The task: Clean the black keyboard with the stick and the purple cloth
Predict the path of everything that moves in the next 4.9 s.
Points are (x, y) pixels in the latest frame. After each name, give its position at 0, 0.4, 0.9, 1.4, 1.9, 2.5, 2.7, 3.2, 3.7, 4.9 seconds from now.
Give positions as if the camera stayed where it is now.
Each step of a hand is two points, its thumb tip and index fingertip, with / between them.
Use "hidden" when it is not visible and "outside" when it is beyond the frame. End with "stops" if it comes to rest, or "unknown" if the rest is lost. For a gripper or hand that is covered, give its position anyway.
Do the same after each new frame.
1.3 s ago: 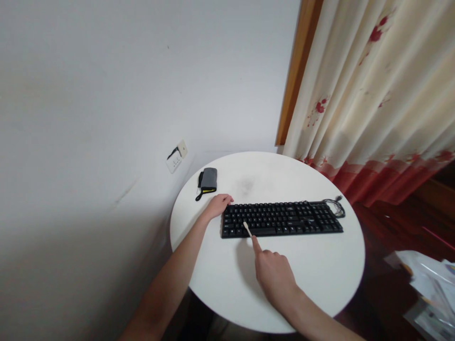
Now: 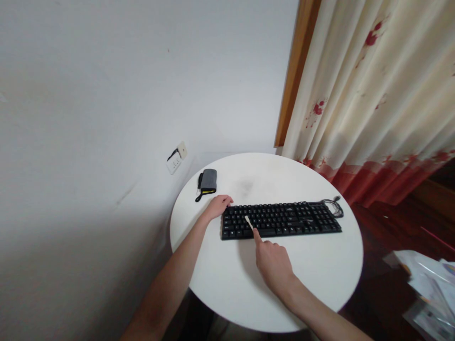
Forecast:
small white cleaning brush stick: (250, 224) (251, 228) (244, 212) (248, 220) (253, 230) (245, 215) (246, 216) (255, 233) (255, 221) (254, 221)
right hand: (268, 250)/(257, 230) (266, 254)/(256, 233) (254, 232)/(249, 217) (265, 247)/(255, 227) (270, 260)/(261, 236) (258, 236)/(251, 219) (258, 238)/(251, 220) (276, 261)/(261, 239) (272, 248)/(262, 228) (270, 246)/(259, 225)

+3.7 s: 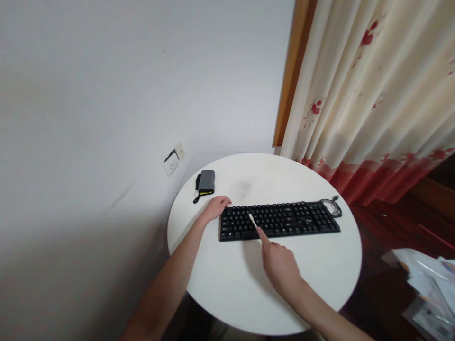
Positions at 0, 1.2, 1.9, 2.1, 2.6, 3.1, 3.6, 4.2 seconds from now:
small white cleaning brush stick: (254, 223) (252, 222) (258, 232) (258, 232) (258, 233) (255, 228) (248, 212) (249, 219)
right hand: (270, 249)/(261, 229) (268, 248)/(257, 227) (276, 259)/(264, 239) (277, 260)/(264, 238) (277, 261)/(264, 240) (274, 256)/(261, 235) (259, 234)/(252, 213) (262, 243)/(253, 222)

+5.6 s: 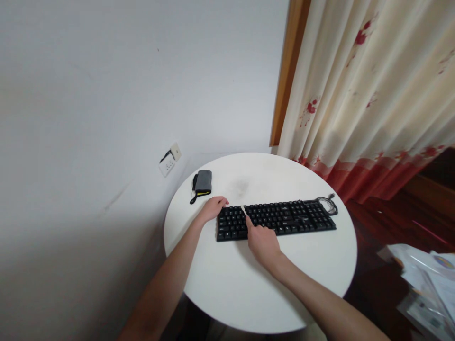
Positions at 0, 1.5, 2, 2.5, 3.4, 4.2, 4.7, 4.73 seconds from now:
small white cleaning brush stick: (245, 212) (258, 228) (252, 212) (250, 216) (262, 235) (249, 211) (255, 214) (256, 214)
right hand: (256, 233)/(249, 217) (274, 252)/(262, 232) (261, 229)/(255, 214) (261, 237)/(254, 220) (279, 261)/(267, 240) (260, 230)/(254, 215) (269, 233)/(260, 217) (269, 233)/(260, 217)

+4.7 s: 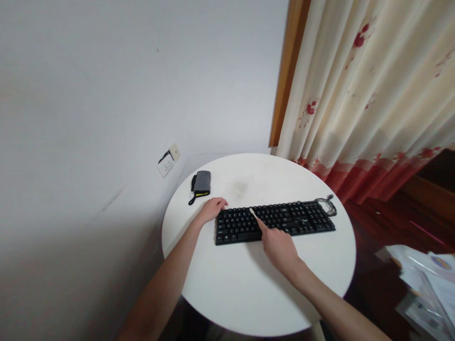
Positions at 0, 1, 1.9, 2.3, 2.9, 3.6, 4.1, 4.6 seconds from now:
small white cleaning brush stick: (255, 215) (264, 232) (250, 213) (257, 221) (270, 235) (260, 217) (257, 214) (271, 233)
right hand: (268, 235)/(259, 219) (281, 256)/(272, 238) (261, 230)/(254, 216) (272, 242)/(262, 224) (289, 261)/(277, 242) (274, 237)/(266, 221) (271, 232)/(262, 216) (289, 256)/(279, 239)

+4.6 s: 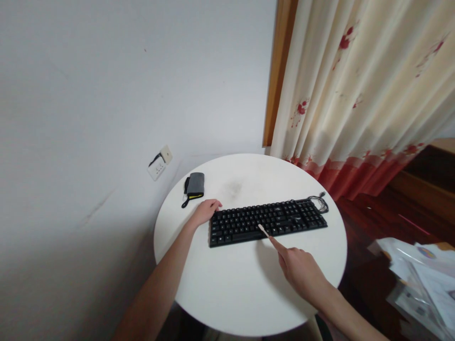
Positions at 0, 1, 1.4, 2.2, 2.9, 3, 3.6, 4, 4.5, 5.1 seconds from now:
small white cleaning brush stick: (265, 233) (263, 223) (255, 212) (254, 212) (266, 227) (269, 230) (273, 228) (256, 205) (261, 213) (274, 229)
right hand: (283, 255)/(273, 239) (278, 242)/(269, 227) (266, 225)/(259, 214) (266, 226)/(259, 216) (281, 244)/(273, 232) (284, 248)/(276, 235) (288, 249)/(279, 233) (267, 220)/(261, 209) (274, 230)/(267, 218) (290, 248)/(281, 235)

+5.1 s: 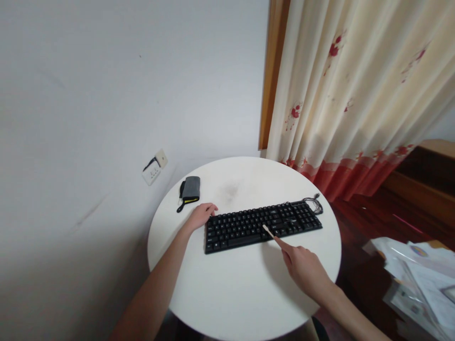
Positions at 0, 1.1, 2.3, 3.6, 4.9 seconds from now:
small white cleaning brush stick: (269, 232) (253, 210) (264, 218) (272, 230) (271, 221)
right hand: (286, 251)/(277, 238) (265, 226)/(258, 214) (276, 234)/(269, 222) (287, 250)/(278, 235) (283, 239)/(277, 227)

